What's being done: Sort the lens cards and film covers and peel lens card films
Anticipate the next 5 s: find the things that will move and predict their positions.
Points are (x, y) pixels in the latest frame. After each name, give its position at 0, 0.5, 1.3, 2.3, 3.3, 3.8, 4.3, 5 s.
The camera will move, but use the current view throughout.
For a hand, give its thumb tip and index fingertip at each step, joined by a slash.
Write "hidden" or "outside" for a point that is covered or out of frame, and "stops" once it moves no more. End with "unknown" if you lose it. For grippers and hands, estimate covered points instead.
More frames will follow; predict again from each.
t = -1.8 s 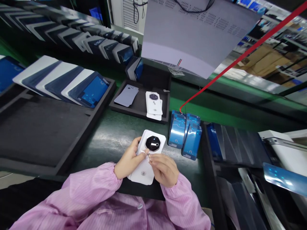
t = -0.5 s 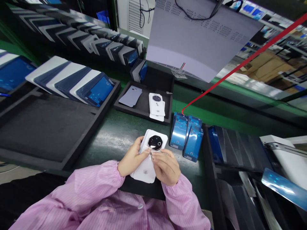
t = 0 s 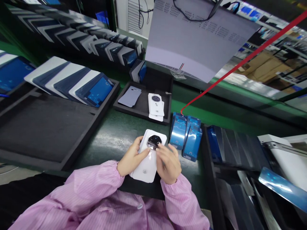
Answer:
stack of white lens cards: (148, 160) (147, 160) (147, 159) (147, 159) (145, 157) (144, 157) (146, 160) (141, 155)
white lens card: (149, 157) (188, 150) hidden hidden hidden hidden hidden hidden
white lens card: hidden (147, 160) (148, 157) (147, 157) (146, 155) (146, 154) (147, 159) (154, 160)
left hand: (150, 148)/(148, 138) (150, 147)/(149, 141) (149, 149)/(147, 138) (149, 148)/(147, 138) (147, 145)/(145, 137) (147, 145)/(145, 137) (151, 148)/(148, 141) (144, 140)/(142, 134)
right hand: (158, 155)/(156, 151) (194, 143)/(206, 140) (160, 143)/(161, 143) (159, 151)/(157, 154) (151, 158)/(148, 160) (149, 159)/(146, 160) (154, 148)/(166, 134) (159, 144)/(161, 138)

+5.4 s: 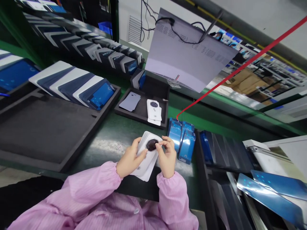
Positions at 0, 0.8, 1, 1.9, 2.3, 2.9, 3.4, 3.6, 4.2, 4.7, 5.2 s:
stack of white lens cards: (145, 158) (143, 156) (142, 156) (142, 155) (142, 154) (143, 156) (143, 162) (141, 153) (147, 159) (143, 157) (143, 156)
white lens card: (146, 157) (144, 154) (143, 153) (143, 152) (144, 152) (143, 153) (173, 151) (165, 153) hidden hidden hidden
white lens card: hidden hidden hidden hidden hidden hidden (143, 161) (141, 152) (148, 157) (143, 155) (144, 153)
left hand: (147, 150)/(144, 139) (145, 145)/(143, 138) (145, 145)/(142, 137) (144, 146)/(141, 137) (144, 146)/(141, 136) (145, 145)/(142, 138) (149, 147)/(146, 142) (144, 141)/(140, 136) (148, 153)/(145, 142) (146, 146)/(143, 138) (145, 146)/(142, 138)
right hand: (157, 144)/(158, 146) (148, 158)/(147, 158) (147, 159)/(145, 159) (146, 159)/(144, 160) (146, 160)/(144, 160) (149, 156)/(146, 156) (179, 146)/(194, 143) (169, 145)/(179, 140) (158, 146)/(158, 146) (150, 157)/(150, 156) (150, 159)/(146, 158)

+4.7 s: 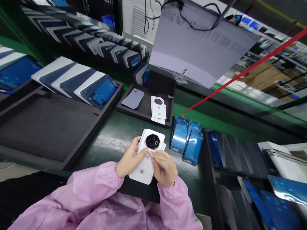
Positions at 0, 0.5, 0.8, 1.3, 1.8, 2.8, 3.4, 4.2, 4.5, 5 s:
white lens card: (146, 157) (147, 155) (147, 155) (148, 156) (172, 156) hidden hidden hidden hidden hidden
white lens card: hidden hidden hidden hidden (143, 154) (147, 158) stops
right hand: (154, 160)/(153, 160) (153, 161)/(149, 161) (153, 161)/(150, 162) (155, 151)/(164, 142) (179, 147)/(188, 141) (152, 161)/(150, 164) (152, 164)/(149, 165) (155, 159)/(152, 161) (159, 155)/(155, 154) (157, 154)/(166, 141)

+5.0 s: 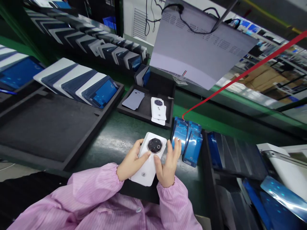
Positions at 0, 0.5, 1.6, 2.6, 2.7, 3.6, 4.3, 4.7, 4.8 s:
white lens card: (148, 159) (187, 155) hidden hidden hidden hidden hidden hidden hidden
white lens card: hidden (145, 159) (147, 159) (148, 158) (148, 158) (180, 156) hidden hidden hidden
right hand: (157, 154)/(166, 142) (195, 150)/(205, 148) (153, 164)/(150, 166) (150, 165)/(148, 165) (151, 165)/(148, 165) (191, 151)/(200, 147) (161, 150)/(163, 148) (156, 160)/(153, 163) (154, 163)/(151, 165)

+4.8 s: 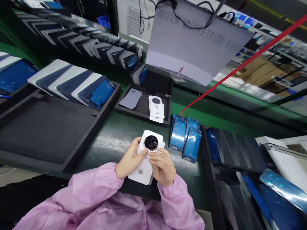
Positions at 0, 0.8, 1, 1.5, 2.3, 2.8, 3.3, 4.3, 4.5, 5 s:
white lens card: (146, 158) (145, 155) (145, 155) (146, 156) (148, 159) (162, 155) (161, 154) hidden hidden hidden
white lens card: hidden hidden hidden hidden hidden (144, 158) (142, 154) (150, 160) stops
left hand: (149, 148)/(147, 140) (147, 149)/(145, 139) (147, 149)/(145, 139) (147, 149)/(145, 139) (151, 152)/(148, 142) (148, 148)/(146, 140) (144, 143)/(142, 136) (151, 155)/(149, 143) (151, 153)/(150, 143) (150, 152)/(149, 142)
right hand: (153, 161)/(150, 162) (152, 161)/(148, 163) (152, 161)/(149, 162) (154, 157)/(150, 158) (157, 151)/(163, 138) (175, 147)/(185, 140) (166, 147)/(176, 138) (162, 148)/(164, 146) (161, 149)/(160, 150) (153, 154)/(150, 148)

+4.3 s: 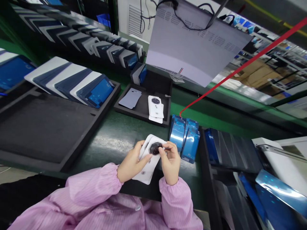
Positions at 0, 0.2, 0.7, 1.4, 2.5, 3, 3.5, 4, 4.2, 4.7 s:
stack of white lens cards: (146, 160) (144, 160) (143, 160) (139, 161) (148, 162) (149, 161) (149, 161) (145, 160) stops
right hand: (161, 148)/(163, 146) (160, 149)/(160, 150) (152, 154)/(149, 148) (159, 149)/(170, 137) (160, 148)/(161, 148) (161, 148)/(162, 147) (161, 149)/(161, 150) (151, 161)/(147, 160) stops

